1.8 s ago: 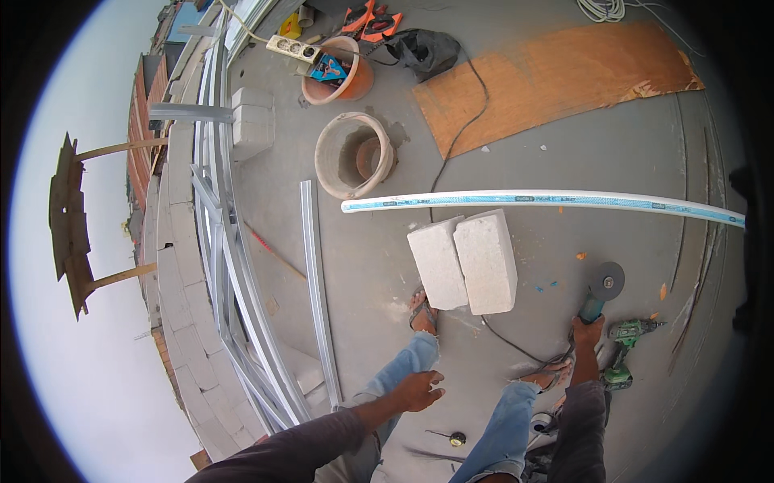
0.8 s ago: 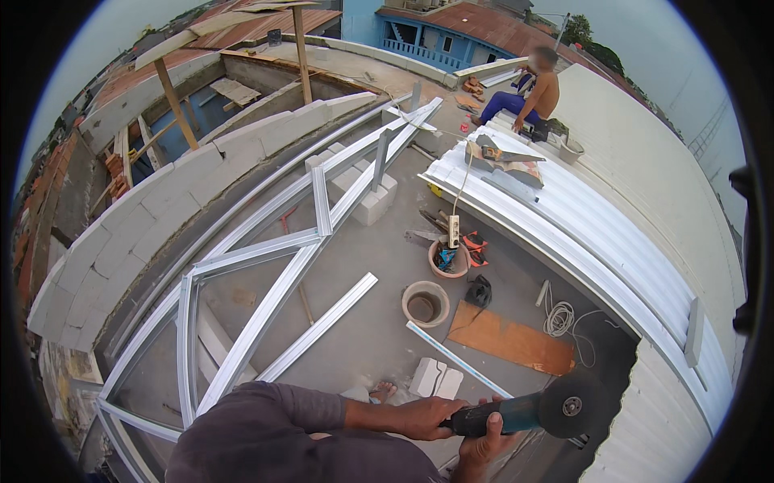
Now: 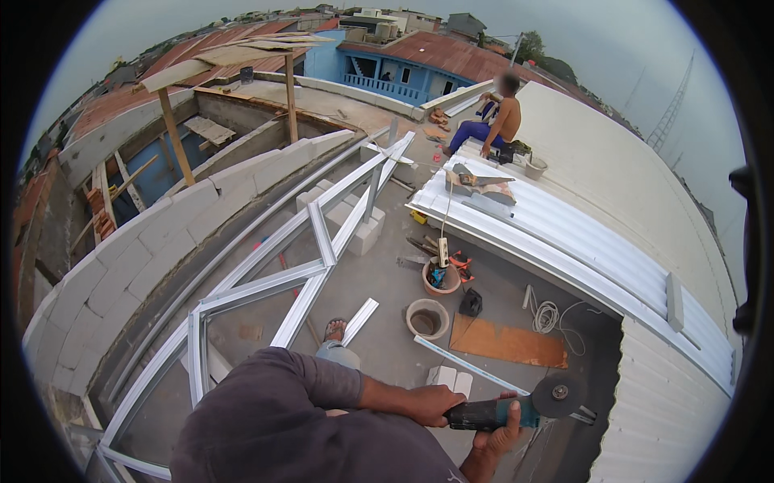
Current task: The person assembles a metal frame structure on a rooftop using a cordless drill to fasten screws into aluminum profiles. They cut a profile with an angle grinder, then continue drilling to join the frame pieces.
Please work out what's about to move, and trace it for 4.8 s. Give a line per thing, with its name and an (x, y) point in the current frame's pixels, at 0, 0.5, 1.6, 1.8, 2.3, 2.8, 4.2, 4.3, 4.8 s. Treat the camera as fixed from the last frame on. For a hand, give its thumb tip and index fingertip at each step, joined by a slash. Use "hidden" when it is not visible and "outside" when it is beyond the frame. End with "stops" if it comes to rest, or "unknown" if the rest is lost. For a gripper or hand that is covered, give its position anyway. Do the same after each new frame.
teal angle grinder: (514, 411) (458, 353) hidden hidden (377, 264) (372, 282) (368, 289) stops
short silver metal profile: (322, 234) (322, 234) (322, 238) (322, 239) (321, 230) (323, 228) (314, 235) (311, 236) (303, 243)
left hand: (445, 423)/(462, 407) (383, 336)/(382, 329) (322, 253)/(319, 259) (324, 257)/(320, 261) (319, 247)/(312, 240) (331, 266)/(335, 264) (330, 266)/(333, 264) (329, 265)/(331, 263) (325, 263)/(324, 261)
right hand: (516, 404)/(521, 398) (455, 356)/(465, 356) (379, 270)/(389, 274) (376, 268)/(388, 271) (368, 287)/(387, 292) (359, 307)/(379, 316) (354, 313)/(376, 325) stops

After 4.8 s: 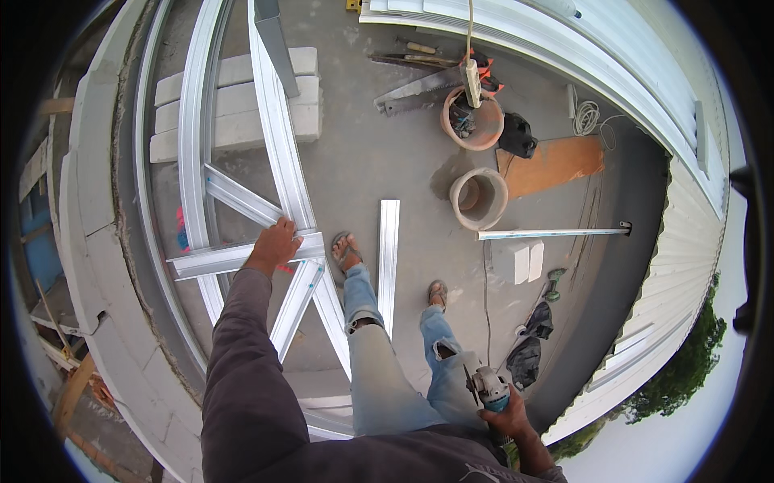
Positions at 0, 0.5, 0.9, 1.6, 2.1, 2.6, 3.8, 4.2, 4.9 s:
teal angle grinder: (491, 390) (524, 384) (581, 390) (546, 372) (541, 333) (543, 319) (543, 287) (542, 282) (553, 298)
short silver metal profile: (246, 256) (318, 276) (468, 329) (513, 267) (508, 255) (521, 275) (515, 270) stops
left hand: (301, 240)/(291, 230) (334, 233)/(331, 233) (501, 308)/(487, 300) (537, 264)/(529, 254) (530, 249)/(526, 240) (519, 328)/(529, 312) (495, 269)/(497, 251) (495, 267)/(499, 252) (487, 274)/(487, 256)
right hand: (480, 413)/(497, 389) (510, 398)/(518, 379) (583, 393)/(581, 380) (547, 374)/(546, 364) (547, 336)/(546, 325) (546, 318)/(547, 313) (536, 290)/(544, 280) (535, 287)/(543, 277) (543, 300)/(549, 293)

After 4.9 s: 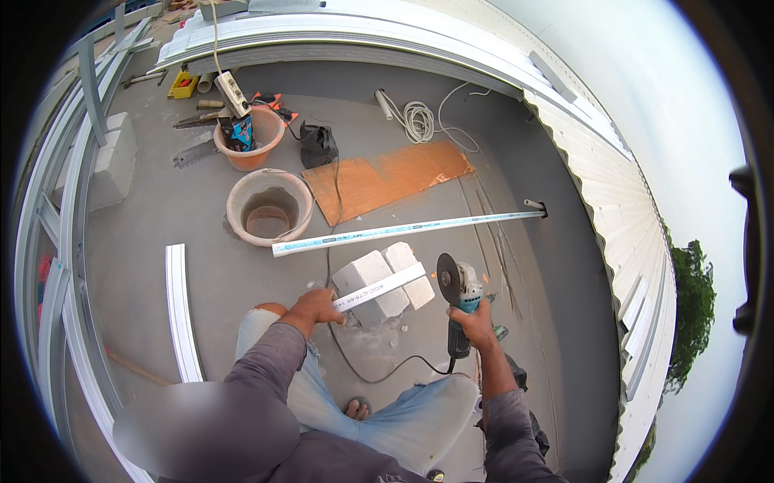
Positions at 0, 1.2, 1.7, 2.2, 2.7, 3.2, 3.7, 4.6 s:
teal angle grinder: (463, 302) (449, 316) (448, 313) (462, 317) (438, 316) stops
short silver metal profile: (365, 293) (373, 299) (374, 298) (372, 286) (379, 289) stops
right hand: (447, 313)/(454, 299) (440, 328)/(446, 312) (438, 325)/(446, 311) (445, 325)/(452, 313) (426, 322)/(434, 313) stops

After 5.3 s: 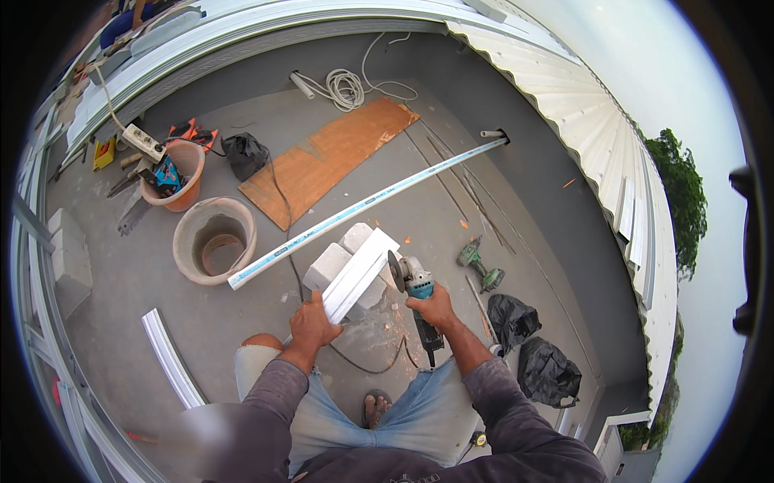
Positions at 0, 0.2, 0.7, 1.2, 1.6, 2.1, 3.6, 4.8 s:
teal angle grinder: (418, 291) (418, 289) (418, 281) (416, 268) (415, 264) (414, 261) (473, 286) (435, 314)
short silver metal profile: (347, 281) (347, 283) (344, 289) (342, 290) (341, 291) (342, 290) (340, 305) (315, 295)
left hand: (337, 328)/(317, 301) (337, 329)/(317, 302) (339, 328)/(318, 301) (339, 327)/(320, 301) (339, 327)/(321, 302) (339, 327)/(321, 302) (397, 334)/(394, 308) (314, 324)/(297, 290)
right hand: (407, 302)/(415, 289) (406, 299)/(414, 286) (408, 293)/(416, 282) (406, 279)/(414, 271) (405, 275)/(413, 268) (405, 272)/(412, 266) (477, 275)/(476, 274) (432, 310)/(426, 317)

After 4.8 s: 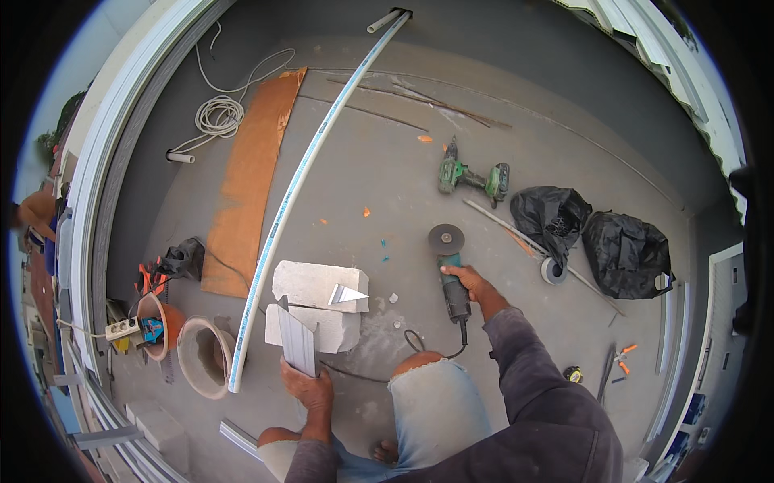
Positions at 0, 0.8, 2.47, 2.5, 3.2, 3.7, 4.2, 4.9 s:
green cordless drill: (461, 174) (461, 174) (461, 174) (461, 174) (459, 169) (517, 135) (231, 347) (92, 436)
short silver metal profile: (300, 350) (300, 353) (300, 363) (300, 363) (302, 367) (164, 414) hidden outside
small blue screws: (385, 250) (383, 243) (386, 354) (383, 361) hidden hidden hidden hidden
left hand: (323, 370)/(282, 358) (317, 373)/(281, 361) (374, 340)/(385, 340) (373, 340)/(384, 342) (338, 393)/(291, 382) (211, 441)/(190, 434) unknown
right hand: (442, 270)/(447, 273) (385, 256)/(381, 247) (396, 329)/(395, 321) (399, 327)/(398, 319) (475, 181)/(474, 159) (510, 176)/(520, 157) (272, 437)/(290, 397) (114, 469)/(109, 449)

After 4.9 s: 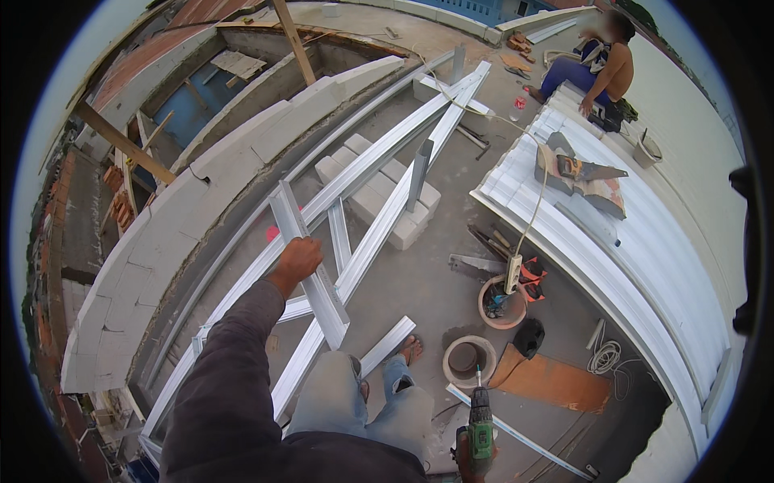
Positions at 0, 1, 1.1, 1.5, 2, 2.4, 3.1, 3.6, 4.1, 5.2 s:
green cordless drill: (481, 429) (408, 298) (397, 289) (401, 293) (409, 317) (391, 268) (334, 174) stops
short silver metal profile: (310, 266) (331, 228) (331, 228) (332, 228) (339, 237) (338, 231) (340, 227) stops
left hand: (314, 259)/(310, 261) (359, 271)/(368, 269) (359, 279)/(369, 275) (331, 244)/(323, 254) (341, 238)/(333, 247) (342, 234)/(334, 244) (346, 235)/(338, 242) stops
right hand: (461, 439)/(471, 434) (400, 317)/(409, 314) (390, 306)/(398, 301) (394, 312)/(397, 302) (402, 332)/(404, 324) (384, 286)/(390, 277) (339, 192)/(343, 188) (338, 192)/(343, 189) (343, 191)/(346, 188) (349, 177)/(346, 176)

